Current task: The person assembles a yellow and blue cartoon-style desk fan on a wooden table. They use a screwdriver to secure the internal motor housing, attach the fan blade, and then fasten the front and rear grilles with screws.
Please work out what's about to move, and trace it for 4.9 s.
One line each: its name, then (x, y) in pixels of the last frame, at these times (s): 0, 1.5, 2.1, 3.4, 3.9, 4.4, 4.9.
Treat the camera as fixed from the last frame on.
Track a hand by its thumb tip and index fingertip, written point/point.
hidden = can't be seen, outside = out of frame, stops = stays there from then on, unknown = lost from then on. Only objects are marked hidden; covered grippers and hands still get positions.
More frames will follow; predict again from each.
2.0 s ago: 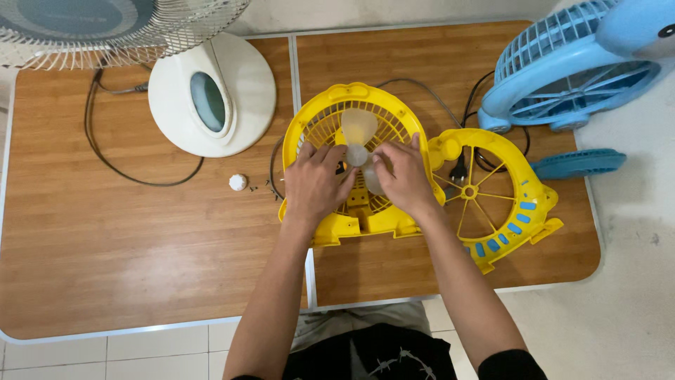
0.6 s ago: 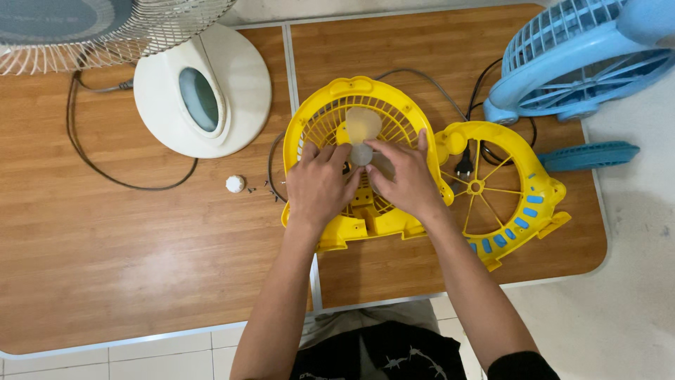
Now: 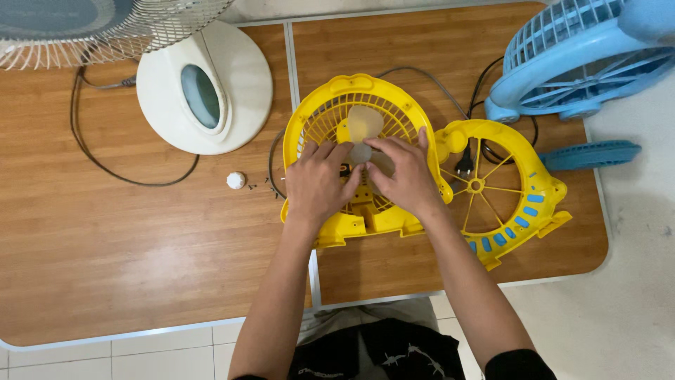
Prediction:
black and orange screwdriver: (344, 171) (340, 164) (339, 163) (337, 155) (337, 153) (339, 152) (347, 153)
left hand: (360, 168)/(349, 145) (356, 166)/(348, 153) (355, 163)/(347, 154) (353, 164)/(342, 155) (354, 164)/(339, 153) (356, 162)/(338, 155) (355, 163)/(338, 159)
right hand: (368, 169)/(366, 144) (366, 169)/(365, 147) (368, 170)/(366, 148) (368, 160)/(373, 157) (366, 160)/(373, 162) (364, 160)/(374, 160) (371, 160)/(374, 149)

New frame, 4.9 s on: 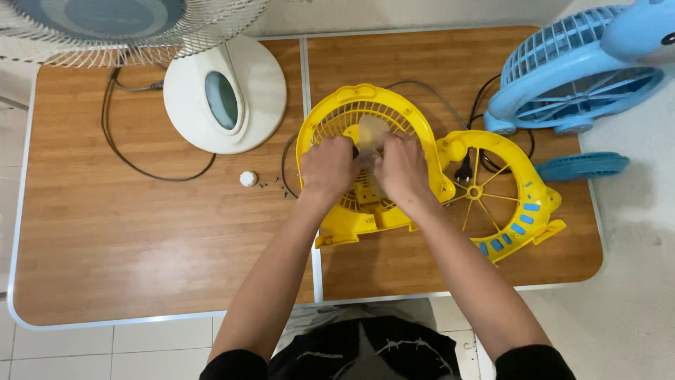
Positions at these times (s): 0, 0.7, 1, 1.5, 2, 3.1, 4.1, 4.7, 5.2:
black and orange screwdriver: (354, 152) (353, 179) (352, 179) (343, 180) (342, 182) (341, 183) (345, 182) (347, 178) (356, 178)
left hand: (362, 161)/(346, 158) (363, 180)/(351, 169) (370, 188)/(353, 170) (353, 176)/(342, 160) (353, 183)/(341, 156) (354, 179)/(341, 162) (353, 180)/(342, 152) (350, 182)/(343, 150) (374, 188)/(356, 160)
right hand: (377, 159)/(380, 150) (390, 173)/(386, 151) (394, 169)/(378, 133) (373, 188)/(370, 171) (371, 189)/(367, 172) (377, 173)/(379, 147) (379, 185)/(379, 175) (379, 177)/(381, 163) (403, 170)/(380, 131)

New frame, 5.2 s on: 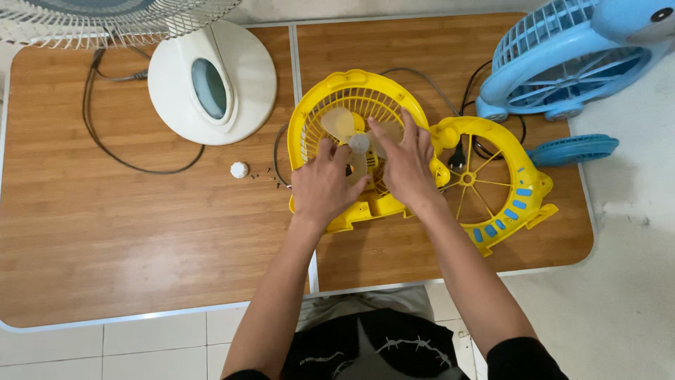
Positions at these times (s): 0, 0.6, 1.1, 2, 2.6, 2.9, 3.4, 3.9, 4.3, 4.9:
yellow and blue cartoon front grille: (468, 179) (468, 179) (468, 179) (479, 178) (506, 181) (507, 164) (504, 134) (416, 121) (392, 101) (350, 123)
black and orange screwdriver: (348, 170) (332, 165) (301, 160) (405, 188) (394, 190) (396, 192) (416, 180) (375, 166) (366, 149) (337, 147)
left hand: (366, 180)/(348, 151) (333, 161)/(331, 136) (309, 154)/(293, 139) (430, 202)/(399, 176) (425, 204)/(391, 181) (424, 204)/(392, 180) (449, 179)/(434, 140) (410, 156)/(377, 133) (395, 146)/(367, 121) (350, 153)/(329, 142)
right hand: (395, 162)/(371, 123) (379, 165)/(375, 152) (417, 150)/(431, 120) (425, 225)/(439, 189) (463, 205)/(467, 174) (489, 185)/(491, 151) (495, 146)/(487, 101) (515, 113)/(482, 89) (506, 109)/(476, 76) (401, 138)/(416, 117)

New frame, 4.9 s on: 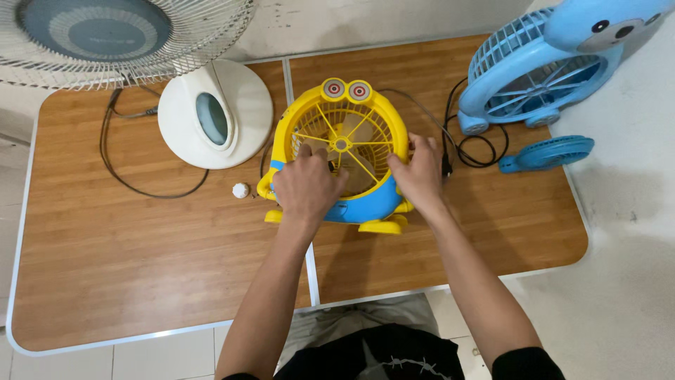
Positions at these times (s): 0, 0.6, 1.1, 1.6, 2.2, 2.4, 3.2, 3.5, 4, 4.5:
yellow fan rear housing with grille: (341, 156) (341, 156) (341, 156) (341, 156) (341, 156) (341, 156) (348, 150) (350, 149) (347, 146) (342, 139)
yellow and blue cartoon front grille: (342, 145) (345, 148) (346, 147) (347, 147) (346, 148) (346, 147) (349, 141) (349, 141) (346, 138) (340, 129)
black and orange screwdriver: (331, 167) (291, 165) (281, 163) (286, 164) (287, 175) (298, 204) (311, 227) (307, 228) (300, 228) (291, 220)
left hand: (343, 171)/(323, 162) (305, 156)/(279, 140) (294, 155)/(276, 151) (297, 156)/(280, 158) (301, 162)/(277, 167) (320, 194)/(291, 172) (324, 227)/(309, 214) (321, 229)/(311, 216) (317, 225)/(312, 205) (310, 207)/(299, 203)
right hand: (392, 155)/(405, 136) (397, 150)/(407, 131) (402, 147)/(405, 134) (400, 148)/(409, 133) (397, 153)/(415, 127) (387, 186)/(405, 148) (399, 214)/(406, 196) (402, 212)/(405, 193) (411, 202)/(406, 188) (402, 187)/(404, 181)

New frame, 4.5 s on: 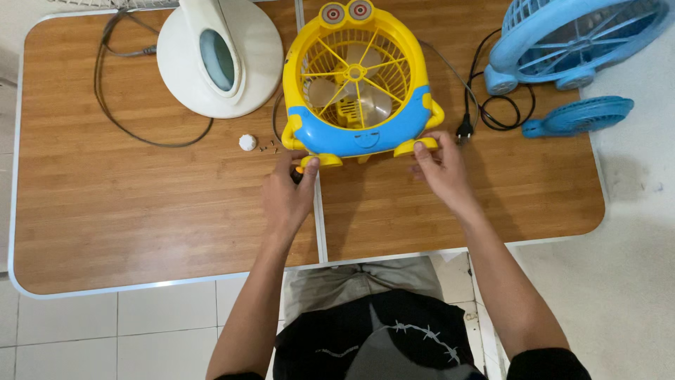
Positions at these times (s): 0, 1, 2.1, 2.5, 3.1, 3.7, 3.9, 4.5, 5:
yellow fan rear housing with grille: (355, 88) (363, 85) (368, 91) (369, 93) (375, 113) stops
yellow and blue cartoon front grille: (355, 73) (366, 73) (371, 80) (371, 83) (378, 103) stops
black and orange screwdriver: (296, 175) (288, 132) (305, 75) (301, 76) (311, 104) (313, 106) (310, 106) (303, 111) (303, 126)
left hand: (317, 162)/(305, 157) (310, 117)/(293, 121) (325, 65)/(290, 62) (318, 68)/(304, 52) (323, 97)/(306, 90) (325, 101)/(306, 93) (324, 102)/(305, 90) (326, 108)/(311, 110) (325, 111)/(303, 120)
right hand: (419, 145)/(421, 140) (426, 82)/(438, 87) (419, 44)/(431, 34) (422, 46)/(426, 32) (425, 68)/(432, 54) (429, 78)/(439, 57) (428, 81)/(432, 62) (426, 83)/(439, 83) (429, 96)/(445, 91)

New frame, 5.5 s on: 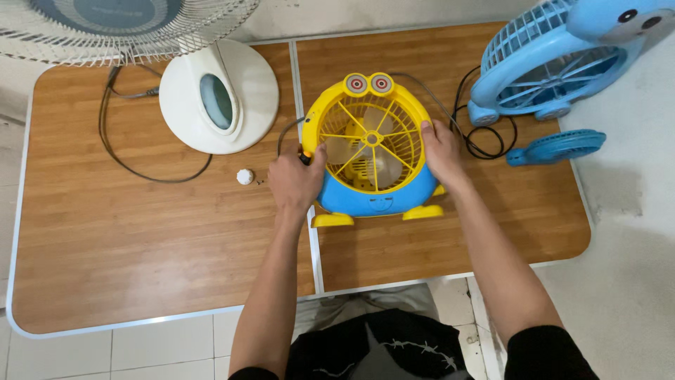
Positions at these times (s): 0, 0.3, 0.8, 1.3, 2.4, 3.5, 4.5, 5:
yellow fan rear housing with grille: (369, 148) (376, 144) (398, 115) (417, 84) (366, 132) (372, 155) (371, 155) (361, 150)
yellow and blue cartoon front grille: (372, 138) (378, 139) (396, 128) (404, 135) (371, 188) (377, 199) (374, 203) (366, 201)
black and orange screwdriver: (304, 158) (305, 156) (317, 135) (333, 141) (285, 171) (303, 169) (318, 165) (328, 168)
left hand: (325, 145)/(307, 155) (326, 143)/(311, 150) (339, 130)/(329, 116) (357, 122)/(330, 102) (298, 155)/(294, 156) (313, 160)/(311, 155) (331, 150)/(316, 136) (356, 162)/(325, 132)
right hand: (425, 122)/(421, 122) (434, 142)/(431, 133) (461, 136)/(477, 98) (451, 153)/(478, 117) (445, 148)/(448, 137) (421, 141)/(446, 131) (405, 150)/(442, 123) (362, 157)/(371, 130)

